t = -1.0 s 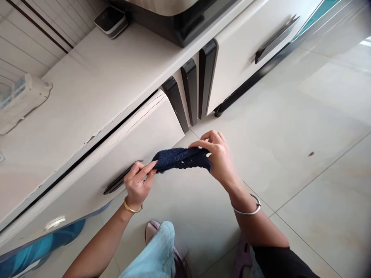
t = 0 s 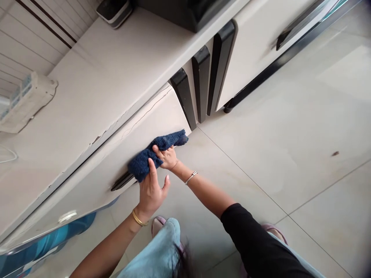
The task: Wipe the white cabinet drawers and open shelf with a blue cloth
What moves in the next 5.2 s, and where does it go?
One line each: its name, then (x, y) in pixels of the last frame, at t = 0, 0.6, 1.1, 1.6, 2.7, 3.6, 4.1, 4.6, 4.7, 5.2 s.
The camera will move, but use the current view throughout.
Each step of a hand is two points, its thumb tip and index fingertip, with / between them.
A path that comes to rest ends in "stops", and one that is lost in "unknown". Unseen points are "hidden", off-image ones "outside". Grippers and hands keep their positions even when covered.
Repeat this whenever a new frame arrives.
dark blue cloth: (153, 153) (134, 146) (170, 120) (169, 144) (110, 214) (103, 203) (90, 201) (118, 192) (126, 186) (165, 157)
left hand: (167, 175)/(149, 159) (163, 163)/(126, 154) (186, 140)/(186, 120) (175, 158)/(172, 141) (129, 220)/(108, 214) (116, 213)/(103, 202) (114, 211)/(104, 194) (130, 200)/(123, 189) (138, 194)/(131, 184) (169, 174)/(166, 164)
right hand: (152, 159)/(145, 149) (136, 162)/(122, 154) (167, 125)/(169, 108) unknown

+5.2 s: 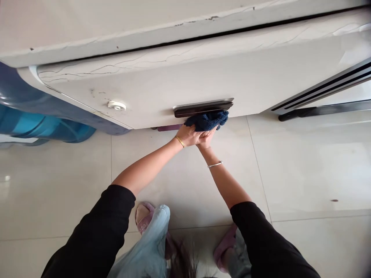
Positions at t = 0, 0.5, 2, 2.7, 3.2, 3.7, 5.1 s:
dark blue cloth: (207, 120) (169, 124) (129, 127) (130, 129) (134, 137) (129, 138) (130, 127)
left hand: (208, 137)/(206, 127) (170, 139)/(166, 130) (140, 152)/(120, 129) (140, 156)/(130, 129) (129, 154)/(115, 139) (116, 147)/(119, 150) (131, 135)/(128, 134)
right hand: (196, 128)/(201, 121) (161, 133)/(166, 127) (132, 141)/(125, 131) (132, 141)/(126, 127) (152, 144)/(144, 127) (144, 135)/(139, 126) (141, 125)/(135, 124)

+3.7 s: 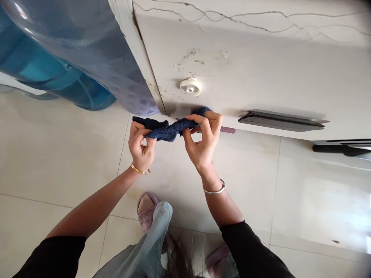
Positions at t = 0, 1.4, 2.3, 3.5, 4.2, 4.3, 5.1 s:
dark blue cloth: (171, 128) (176, 114) (174, 114) (161, 108) (169, 116) (175, 135) (195, 118)
left hand: (155, 135)/(152, 138) (174, 125)/(173, 123) (173, 129)/(173, 124) (165, 132)/(163, 125) (169, 137)/(165, 129) (169, 140)/(167, 132) (194, 128)/(190, 107)
right hand: (189, 129)/(186, 116) (187, 115)/(181, 112) (184, 114)/(178, 113) (175, 111)/(169, 109) (177, 121)/(170, 117) (185, 135)/(177, 129) (216, 151)/(211, 140)

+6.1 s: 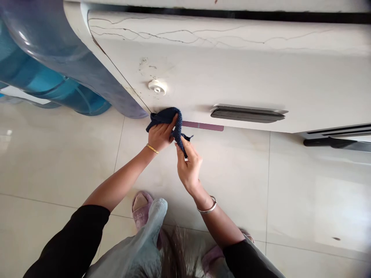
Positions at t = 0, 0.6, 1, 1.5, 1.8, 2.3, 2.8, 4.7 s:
dark blue cloth: (171, 121) (183, 126) (222, 123) (245, 155) (248, 147) (234, 129) (237, 126) (229, 122)
left hand: (176, 128)/(174, 118) (177, 125)/(176, 118) (204, 126)/(200, 118) (222, 148)/(208, 153) (212, 129)/(206, 135) (210, 105)/(217, 114) (208, 110)/(216, 110) (183, 117)/(182, 111)
right hand: (179, 147)/(174, 135) (196, 144)/(203, 126) (252, 143)/(267, 128) (291, 137)/(284, 153) (324, 128)/(308, 148) (287, 117)/(282, 123) unknown

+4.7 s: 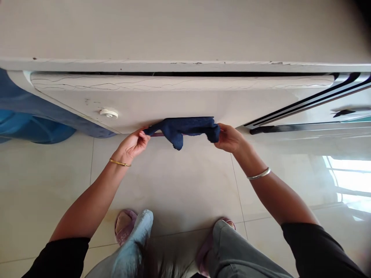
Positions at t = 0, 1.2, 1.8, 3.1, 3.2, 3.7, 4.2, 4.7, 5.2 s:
dark blue cloth: (183, 128) hidden (208, 159) (163, 130) (167, 131) (170, 132) (168, 134) (187, 130) (159, 130)
left hand: (146, 130)/(143, 126) (193, 153)/(192, 136) (178, 169)/(176, 170) (157, 146)/(155, 129) (158, 146)/(156, 129) (162, 151)/(164, 136) (160, 151)/(162, 135) (169, 144)/(176, 131) (160, 143)/(164, 129)

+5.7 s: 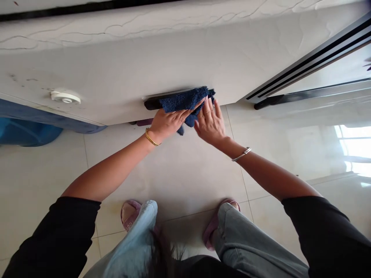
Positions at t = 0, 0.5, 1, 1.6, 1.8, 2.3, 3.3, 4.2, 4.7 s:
dark blue cloth: (187, 102) (138, 111) (169, 113) (212, 94) (208, 95) (239, 73) (307, 29) (346, 33) hidden
left hand: (182, 114)/(193, 105) (145, 121)/(142, 112) (162, 120)/(164, 112) (206, 107)/(211, 102) (201, 106)/(204, 95) (236, 89)/(262, 64) (264, 77)/(337, 29) (305, 69)/outside unknown
right hand: (193, 121)/(189, 104) (150, 126)/(145, 114) (191, 120)/(183, 105) (216, 103)/(236, 81) (208, 99)/(214, 79) (238, 75)/(243, 54) (320, 47)/(336, 12) outside unknown

